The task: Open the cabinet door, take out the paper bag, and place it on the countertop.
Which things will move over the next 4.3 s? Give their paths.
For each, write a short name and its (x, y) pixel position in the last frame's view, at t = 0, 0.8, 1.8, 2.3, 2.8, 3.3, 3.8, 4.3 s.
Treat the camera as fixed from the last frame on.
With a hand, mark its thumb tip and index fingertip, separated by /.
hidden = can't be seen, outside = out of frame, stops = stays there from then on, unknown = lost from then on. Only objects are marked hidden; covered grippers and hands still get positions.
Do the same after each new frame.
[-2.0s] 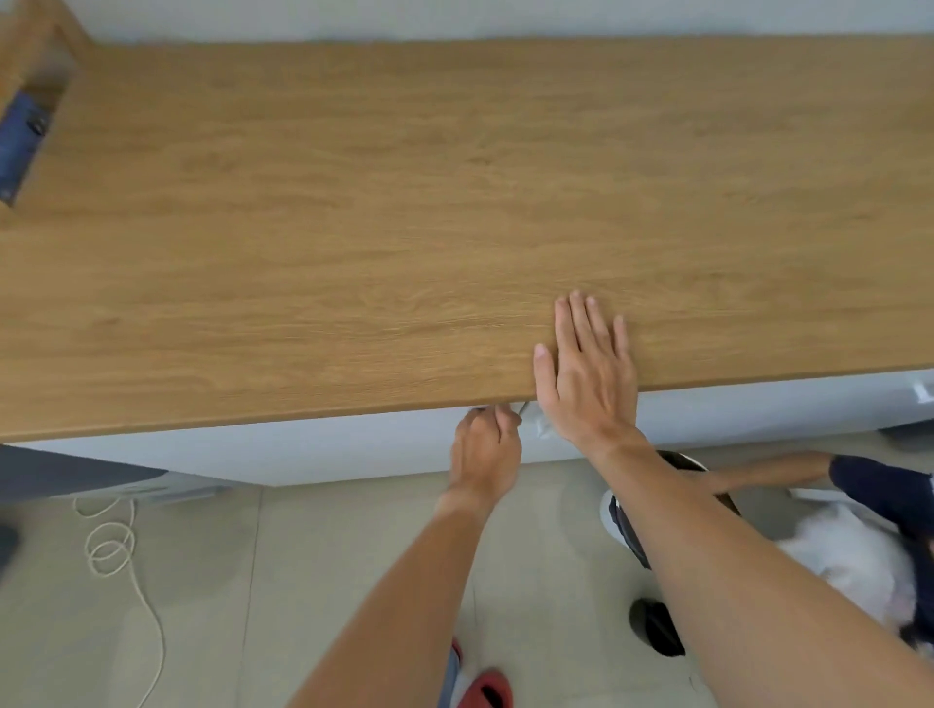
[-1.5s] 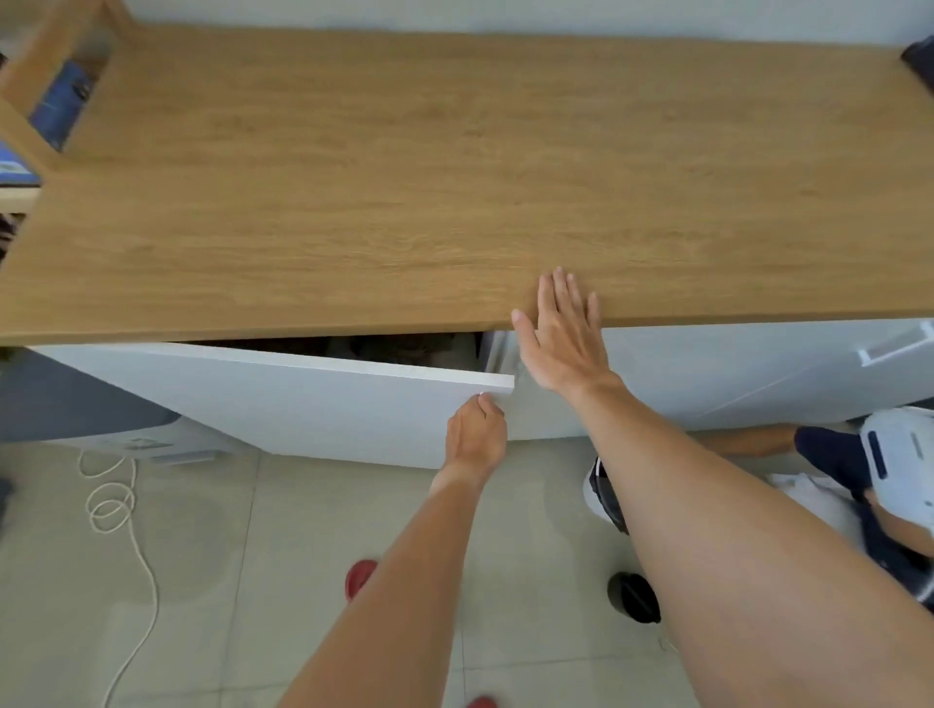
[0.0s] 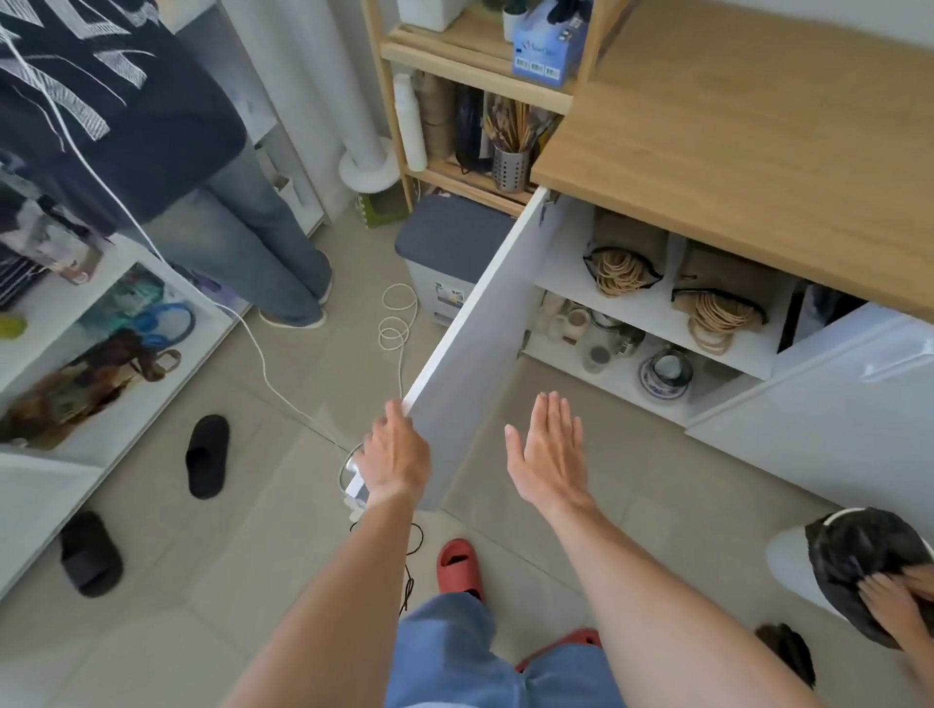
white cabinet door: (467, 350) (467, 293) stops
smaller striped zip pouch of paper bags: (625, 248) (625, 248) (626, 250) (597, 328) (620, 289) (669, 137) (690, 109) (683, 113)
left hand: (397, 427)/(398, 421) (538, 314)/(528, 295) (605, 250)/(594, 249) (561, 333)/(556, 330) (562, 291)/(559, 271) (626, 131)/(618, 138) (651, 100)/(640, 111) (649, 95)/(614, 109)
right hand: (514, 426)/(549, 394) (612, 314)/(643, 306) (626, 260)/(656, 251) (600, 350)/(646, 327) (616, 334)/(691, 304) (677, 159)/(743, 134) (697, 114)/(753, 107) (726, 121)/(783, 114)

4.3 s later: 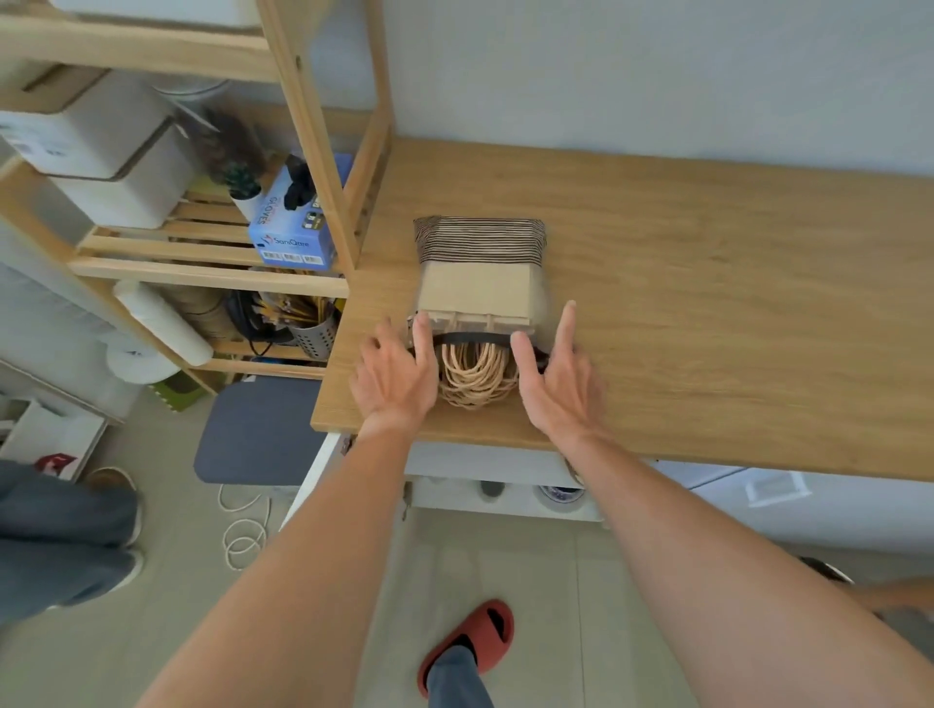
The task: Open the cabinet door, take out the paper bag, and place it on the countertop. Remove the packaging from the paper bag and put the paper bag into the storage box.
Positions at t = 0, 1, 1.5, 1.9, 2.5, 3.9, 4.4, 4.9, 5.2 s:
larger striped zip pouch of paper bags: (585, 415) (585, 415) (576, 429) (566, 550) (681, 549) (677, 300) (670, 304) stops
left hand: (421, 317)/(390, 321) (541, 440)/(526, 436) (549, 429)/(532, 428) (521, 568)/(498, 539) (615, 615)/(572, 539) (635, 321)/(634, 309) (506, 367)/(470, 359) (492, 379)/(469, 378) (477, 402)/(450, 403)
right hand: (519, 335)/(575, 303) (608, 428)/(627, 422) (588, 448)/(623, 435) (595, 590)/(633, 552) (746, 676)/(819, 612) (671, 331)/(700, 302) (523, 399)/(531, 358) (529, 401)/(545, 322) (507, 389)/(534, 326)

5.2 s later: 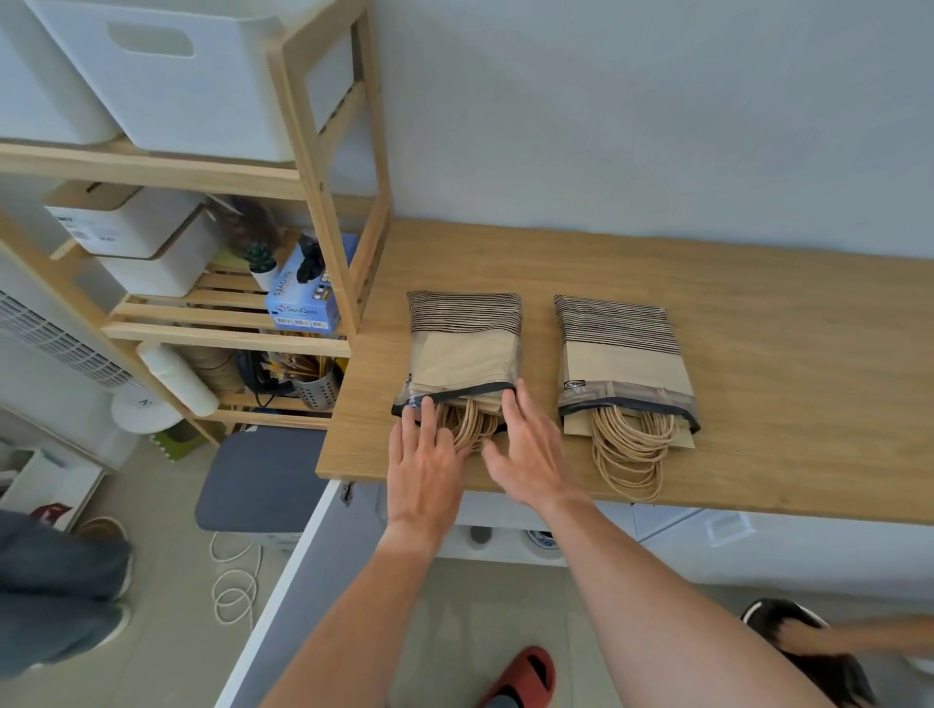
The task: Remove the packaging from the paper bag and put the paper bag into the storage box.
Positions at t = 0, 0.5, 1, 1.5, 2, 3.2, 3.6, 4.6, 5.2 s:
smaller striped zip pouch of paper bags: (463, 352) (464, 358) (455, 357) (456, 357) (459, 356) (487, 302) (482, 310) stops
stack of brown paper bags: hidden hidden hidden hidden (457, 406) (502, 372) (483, 432) (409, 417) (426, 427)
left hand: (459, 451)/(437, 452) (476, 477)/(452, 480) (447, 464)/(428, 447) (468, 462)/(446, 481) (439, 412)/(438, 426) (479, 324)/(435, 341) (477, 429)/(486, 429) (407, 418)/(400, 399) (414, 403)/(438, 403)
right hand: (485, 440)/(506, 386) (511, 441)/(508, 382) (507, 419)/(485, 378) (487, 436)/(482, 389) (500, 425)/(480, 401) (534, 421)/(511, 366) (502, 500)/(490, 440) (461, 418)/(475, 402) (414, 394)/(437, 382)

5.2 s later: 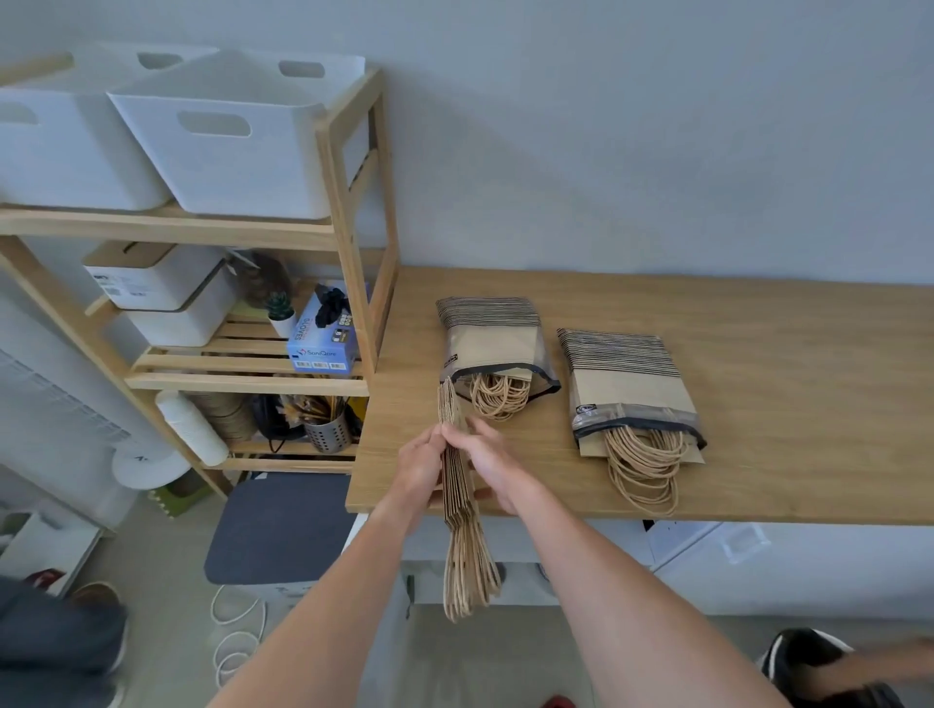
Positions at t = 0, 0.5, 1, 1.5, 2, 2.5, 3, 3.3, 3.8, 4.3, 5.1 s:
stack of brown paper bags: (455, 453) (454, 457) (456, 458) (461, 455) (452, 452) (455, 447) (454, 444) (456, 441) (451, 456) (413, 423) (428, 417)
left hand: (444, 430)/(465, 429) (438, 431)/(456, 435) (434, 424)/(435, 423) (461, 428)/(445, 407) (460, 430)/(443, 407) (461, 424)/(443, 403) (459, 426)/(446, 400) (456, 427)/(433, 390) (406, 476)/(430, 464) (386, 438)/(386, 425) (413, 419)/(395, 378)
right hand: (444, 420)/(460, 411) (462, 424)/(448, 431) (445, 421)/(463, 419) (446, 407)/(470, 416) (457, 409)/(472, 415) (451, 399)/(469, 412) (455, 401)/(462, 410) (469, 389)/(472, 406) (447, 446)/(464, 440) (445, 410)/(422, 410) (473, 367)/(470, 376)

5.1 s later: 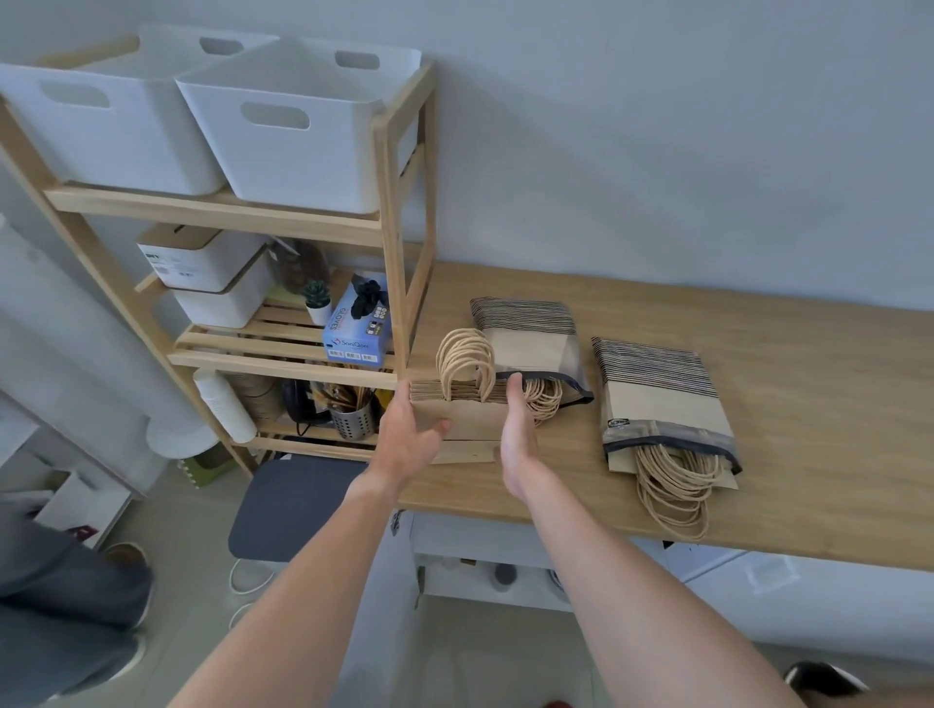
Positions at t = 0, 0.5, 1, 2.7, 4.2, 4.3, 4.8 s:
stack of brown paper bags: (461, 420) (462, 427) (494, 334) (158, 104) hidden (133, 67) hidden
left hand: (447, 422)/(432, 380) (434, 415)/(433, 396) (482, 332)/(481, 305) (117, 129)/(130, 109) (198, 10)/(176, 11) (238, 11)/(217, 6) (542, 184)/(502, 158)
right hand: (511, 375)/(505, 382) (493, 424)/(481, 409) (502, 333)/(497, 310) (194, 150)/(198, 132) (263, 10)/outside (303, 18)/(329, 8) (577, 193)/(597, 171)

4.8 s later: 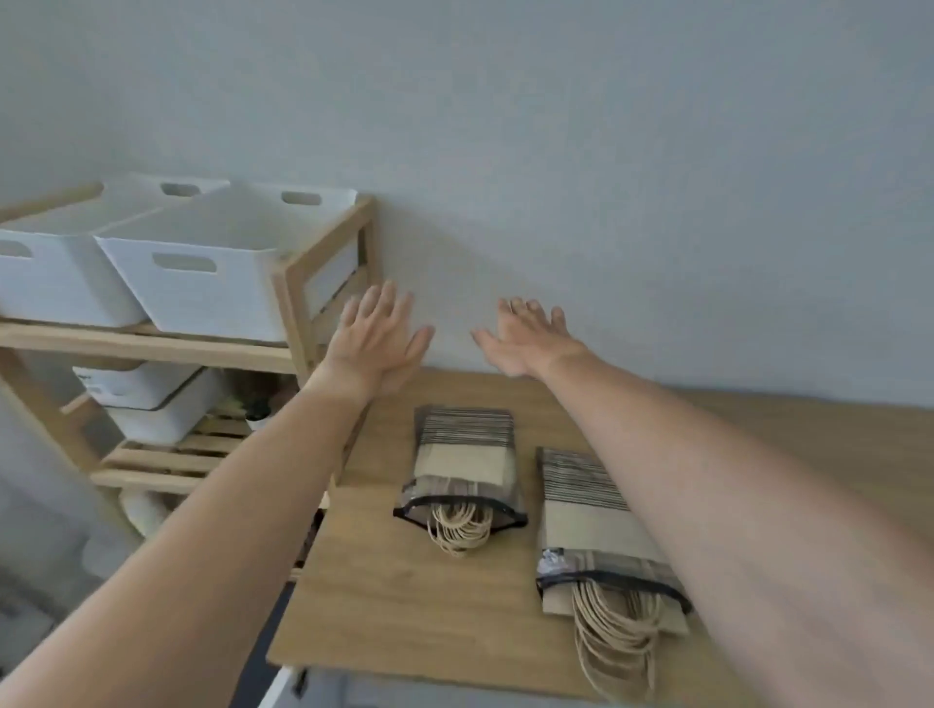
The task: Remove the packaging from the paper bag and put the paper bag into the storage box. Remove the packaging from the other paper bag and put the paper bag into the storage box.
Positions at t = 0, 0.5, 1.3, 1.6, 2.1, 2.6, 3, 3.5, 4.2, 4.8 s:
larger striped zip pouch of paper bags: (598, 528) (631, 541) (623, 549) (623, 555) (619, 562) (618, 560) (605, 514) (615, 520) (637, 524) (627, 513)
left hand: (431, 323)/(404, 294) (633, 599)/(612, 559) (625, 663)/(602, 638) (643, 688)/(621, 684) outside (556, 617)/(553, 585) (569, 568)/(550, 533) (573, 558)/(547, 521) (574, 528)/(550, 512) (724, 551)/(684, 500)
right hand: (476, 326)/(504, 301) (670, 572)/(683, 535) (684, 665)/(683, 600) (693, 674)/(687, 595) (672, 657)/(649, 610) (592, 683)/(626, 685) (597, 596)/(609, 611) (632, 616)/(638, 630) (678, 649)/(657, 632) (653, 638)/(654, 584)

